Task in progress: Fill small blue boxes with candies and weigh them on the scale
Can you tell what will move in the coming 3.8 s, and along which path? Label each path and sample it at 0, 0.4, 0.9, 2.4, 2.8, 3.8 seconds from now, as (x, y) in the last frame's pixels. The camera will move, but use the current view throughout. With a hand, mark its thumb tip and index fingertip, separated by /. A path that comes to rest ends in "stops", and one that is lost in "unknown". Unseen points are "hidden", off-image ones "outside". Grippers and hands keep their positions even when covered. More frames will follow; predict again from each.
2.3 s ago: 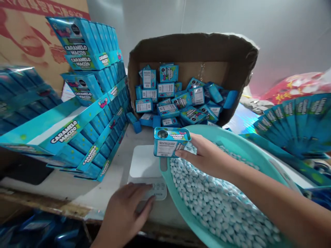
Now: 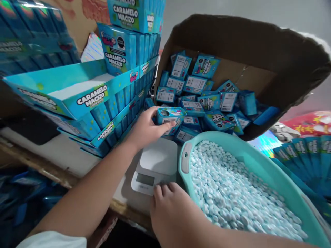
small blue candy box: (170, 121) (174, 131) (172, 136) (166, 126) (169, 128) (164, 127)
left hand: (177, 122)/(171, 115) (173, 132)/(175, 124) (172, 131)/(175, 125) (161, 116)/(164, 113) (169, 122)/(170, 117) (164, 118)/(167, 114)
right hand: (156, 214)/(156, 207) (158, 214)/(156, 210) (159, 226)/(161, 215) (150, 217)/(150, 198) (149, 217)/(150, 207) (155, 227)/(157, 214)

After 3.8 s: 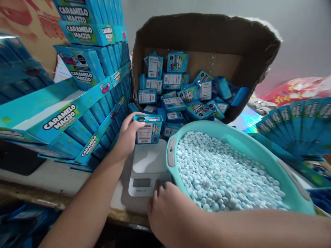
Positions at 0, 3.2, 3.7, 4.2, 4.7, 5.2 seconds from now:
small blue candy box: (148, 130) (149, 143) (149, 138) (215, 128) (204, 138) (202, 139)
handful of pale blue candies: hidden hidden hidden hidden (249, 126) (215, 112)
left hand: (144, 122)/(146, 117) (140, 112)/(141, 117) (153, 144)/(150, 132) (232, 129)/(212, 113) (223, 142)/(210, 130) (219, 143)/(211, 137)
right hand: (157, 225)/(157, 212) (194, 165)/(194, 163) (199, 167)/(195, 143) unknown

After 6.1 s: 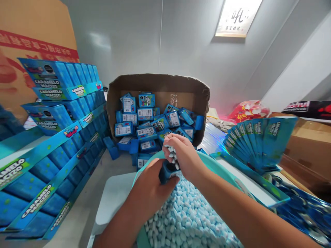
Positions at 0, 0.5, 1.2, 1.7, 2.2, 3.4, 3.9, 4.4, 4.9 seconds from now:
small blue candy box: (169, 172) (167, 173) (167, 173) (168, 171) (167, 170) (159, 157) (121, 167) (123, 181) (123, 181)
left hand: (175, 175)/(174, 167) (176, 175)/(174, 165) (175, 175)/(174, 168) (175, 175)/(175, 166) (174, 173)/(173, 161) (165, 159)/(159, 150) (121, 171)/(121, 159) (106, 151)/(114, 152) (103, 147)/(110, 145)
right hand: (165, 141)/(167, 145) (166, 139)/(170, 146) (166, 138)/(173, 148) (165, 138)/(172, 150) (165, 139)/(162, 156) (189, 119)/(166, 132) unknown

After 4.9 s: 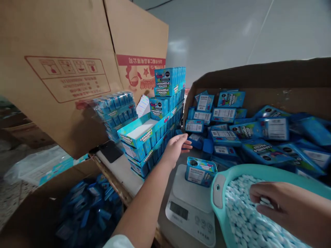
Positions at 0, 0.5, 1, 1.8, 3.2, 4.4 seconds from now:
small blue candy box: (201, 172) (201, 172) (201, 172) (210, 153) (220, 155) (196, 169)
left hand: (186, 134)/(189, 135) (186, 135)/(187, 134) (190, 133)/(191, 135) (208, 160)/(210, 148) (213, 162)/(231, 154) (191, 136)/(188, 138)
right hand: (253, 203)/(261, 212) (249, 223)/(236, 206) (270, 221)/(259, 221) (234, 171)/(228, 173) (237, 174)/(251, 196) (271, 217)/(262, 219)

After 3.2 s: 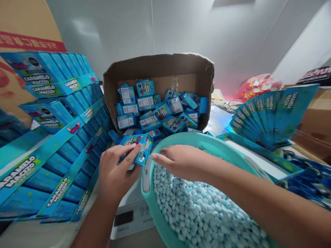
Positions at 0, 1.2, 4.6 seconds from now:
small blue candy box: (137, 149) (127, 170) (134, 147)
left hand: (137, 156)/(141, 145) (109, 141)/(111, 143) (133, 160)/(141, 157)
right hand: (152, 158)/(167, 167) (179, 173)/(176, 178) (161, 163)/(160, 162)

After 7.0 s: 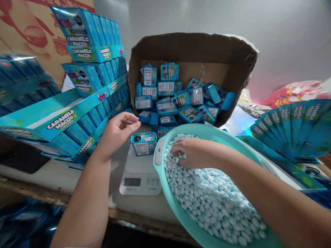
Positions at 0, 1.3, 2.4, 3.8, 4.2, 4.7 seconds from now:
small blue candy box: (144, 144) (142, 142) (75, 76) hidden hidden hidden
small blue candy box: hidden hidden hidden (164, 115) (199, 109) (187, 130)
left hand: (141, 124)/(138, 121) (143, 151)/(137, 144) (89, 78)/(78, 77) (163, 123)/(154, 109) (201, 111)/(192, 105) (195, 133)/(184, 115)

